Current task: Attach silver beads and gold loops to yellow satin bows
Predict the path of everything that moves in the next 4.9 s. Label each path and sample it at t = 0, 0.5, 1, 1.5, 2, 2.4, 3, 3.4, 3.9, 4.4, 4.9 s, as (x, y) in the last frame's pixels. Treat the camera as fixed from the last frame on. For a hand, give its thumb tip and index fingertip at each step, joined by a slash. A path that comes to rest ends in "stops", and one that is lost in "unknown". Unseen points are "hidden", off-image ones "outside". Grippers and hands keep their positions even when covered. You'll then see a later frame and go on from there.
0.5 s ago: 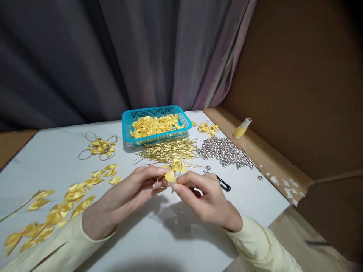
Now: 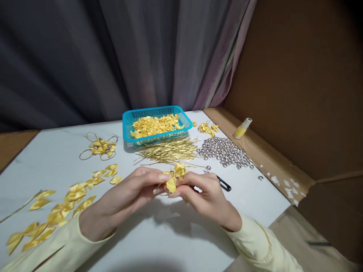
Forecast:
yellow satin bow with silver bead and gold loop: (175, 178) (175, 178) (173, 188) (165, 210) (171, 203) (176, 215) (179, 218) (179, 220) (179, 220) (175, 193) (169, 177)
needle with yellow thread: hidden hidden hidden hidden (174, 213) (176, 186) (178, 169) (177, 176) (184, 170) (181, 176) hidden
left hand: (171, 177)/(161, 190) (172, 180)/(158, 195) (172, 189)/(167, 202) (168, 204)/(165, 215) (169, 205)/(168, 217) (169, 215)/(168, 226) (173, 220)/(173, 228) (175, 222)/(173, 231) (175, 222)/(172, 230) (171, 196)/(170, 205) (165, 182)/(164, 193)
right hand: (174, 189)/(177, 198) (174, 189)/(178, 200) (186, 179)/(185, 177) (164, 202)/(176, 205) (168, 180)/(182, 188) (178, 145)/(183, 157) (178, 112)/(188, 126) (173, 110)/(181, 121) (172, 121)/(185, 131) (198, 144)/(195, 144) unknown

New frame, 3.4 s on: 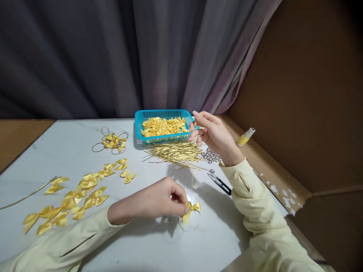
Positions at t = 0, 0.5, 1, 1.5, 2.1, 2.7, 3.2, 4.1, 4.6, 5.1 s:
yellow satin bow with silver bead and gold loop: (190, 210) (190, 211) (186, 186) (183, 171) (186, 176) (186, 177) (185, 173) (190, 180) stops
needle with yellow thread: (192, 170) (196, 167) (202, 167) hidden hidden hidden hidden hidden hidden hidden
left hand: (187, 211)/(184, 220) (187, 211)/(183, 218) (183, 188)/(181, 197) (180, 175)/(178, 185) (183, 180)/(183, 193) (183, 180)/(185, 192) (181, 177)/(183, 185) (186, 186)/(191, 195) (188, 187)/(191, 195) (189, 187)/(189, 198)
right hand: (195, 113)/(199, 123) (190, 122)/(199, 132) (218, 142)/(216, 142) unknown

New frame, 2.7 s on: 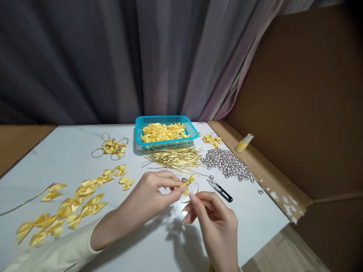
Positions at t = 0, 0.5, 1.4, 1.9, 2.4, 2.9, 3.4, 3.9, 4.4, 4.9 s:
yellow satin bow with silver bead and gold loop: (187, 184) (186, 180) (191, 187) (193, 188) (193, 188) (190, 183) (191, 184) (186, 185) (189, 191) (189, 185)
left hand: (184, 187)/(186, 199) (182, 184)/(184, 192) (187, 194)/(192, 203) (189, 195)/(192, 202) (190, 194)/(190, 205) (188, 187)/(188, 196) (188, 189)/(190, 195) (186, 193)/(188, 202) (186, 202)/(187, 208) (187, 191)/(189, 198)
right hand: (195, 198)/(193, 204) (196, 202)/(192, 198) (190, 201)/(185, 202) (191, 199)/(184, 203) (191, 198)/(183, 203) (196, 200)/(194, 197) (197, 197)/(197, 195) (197, 202)/(200, 207) (200, 183)/(198, 184) (205, 188)/(205, 192)

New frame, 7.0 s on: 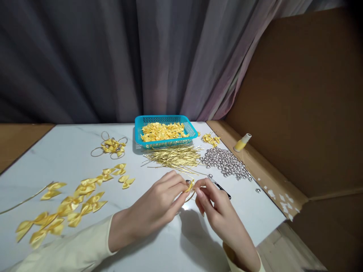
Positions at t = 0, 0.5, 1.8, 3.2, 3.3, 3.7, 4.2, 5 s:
needle with yellow thread: hidden hidden (195, 195) (191, 204) (190, 204) hidden hidden hidden
left hand: (187, 194)/(190, 200) (187, 192)/(187, 199) (187, 191)/(188, 200) (190, 190)/(187, 200) (189, 189)/(186, 199) (188, 185)/(189, 193) (188, 186)/(190, 194) (192, 185)/(189, 193)
right hand: (198, 190)/(195, 195) (208, 190)/(207, 185) (196, 190)/(201, 199) (195, 197)/(199, 208) (194, 199)/(197, 210) (195, 198)/(192, 199) (193, 194)/(186, 197) (194, 196)/(189, 202)

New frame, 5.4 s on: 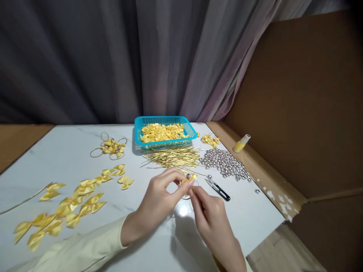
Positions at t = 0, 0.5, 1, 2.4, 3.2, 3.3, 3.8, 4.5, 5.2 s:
yellow satin bow with silver bead and gold loop: (190, 179) (191, 189) (186, 197) (189, 202) (190, 197) (189, 196) (191, 193) stops
needle with yellow thread: hidden (199, 191) (193, 217) (193, 220) (195, 219) (195, 217) (196, 214) (194, 212) (194, 212)
left hand: (191, 181)/(189, 190) (192, 191)/(189, 200) (189, 198)/(187, 204) (193, 204)/(186, 208) (193, 195)/(187, 202) (193, 194)/(186, 201) (196, 192)/(187, 198) (192, 190)/(190, 196) (195, 190)/(191, 196)
right hand: (192, 195)/(187, 202) (210, 192)/(209, 197) (193, 196)/(197, 205) (194, 190)/(203, 197) (187, 188)/(198, 195) (187, 186)/(197, 195) (189, 182)/(201, 191) stops

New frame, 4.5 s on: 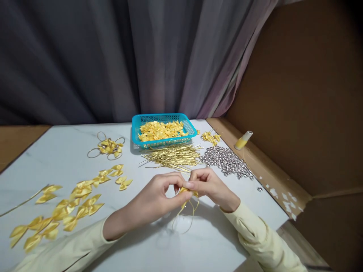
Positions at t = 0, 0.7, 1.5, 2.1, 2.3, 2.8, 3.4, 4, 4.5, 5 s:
yellow satin bow with silver bead and gold loop: (188, 193) (189, 195) (190, 201) (188, 194) (189, 194) (193, 199) (191, 197) (195, 210) (195, 218) (193, 220)
needle with yellow thread: (192, 216) (192, 216) (192, 216) (192, 215) (193, 213) (196, 216) (193, 216) (199, 190) (209, 174) (208, 166)
left hand: (190, 192)/(188, 198) (193, 193)/(189, 199) (192, 197)/(187, 206) (192, 193)/(190, 198) (192, 193)/(191, 201) (194, 202)/(192, 208) (195, 198)/(193, 202) (199, 212)/(191, 216) (199, 221)/(192, 224) (194, 225)/(190, 226)
right hand: (185, 186)/(197, 191) (185, 183)/(200, 191) (185, 196)/(199, 198) (185, 184)/(197, 194) (187, 184)/(199, 194) (190, 190)/(204, 201) (193, 190)/(206, 202) (208, 158)/(216, 172) (218, 144)/(226, 156) (212, 147)/(222, 157)

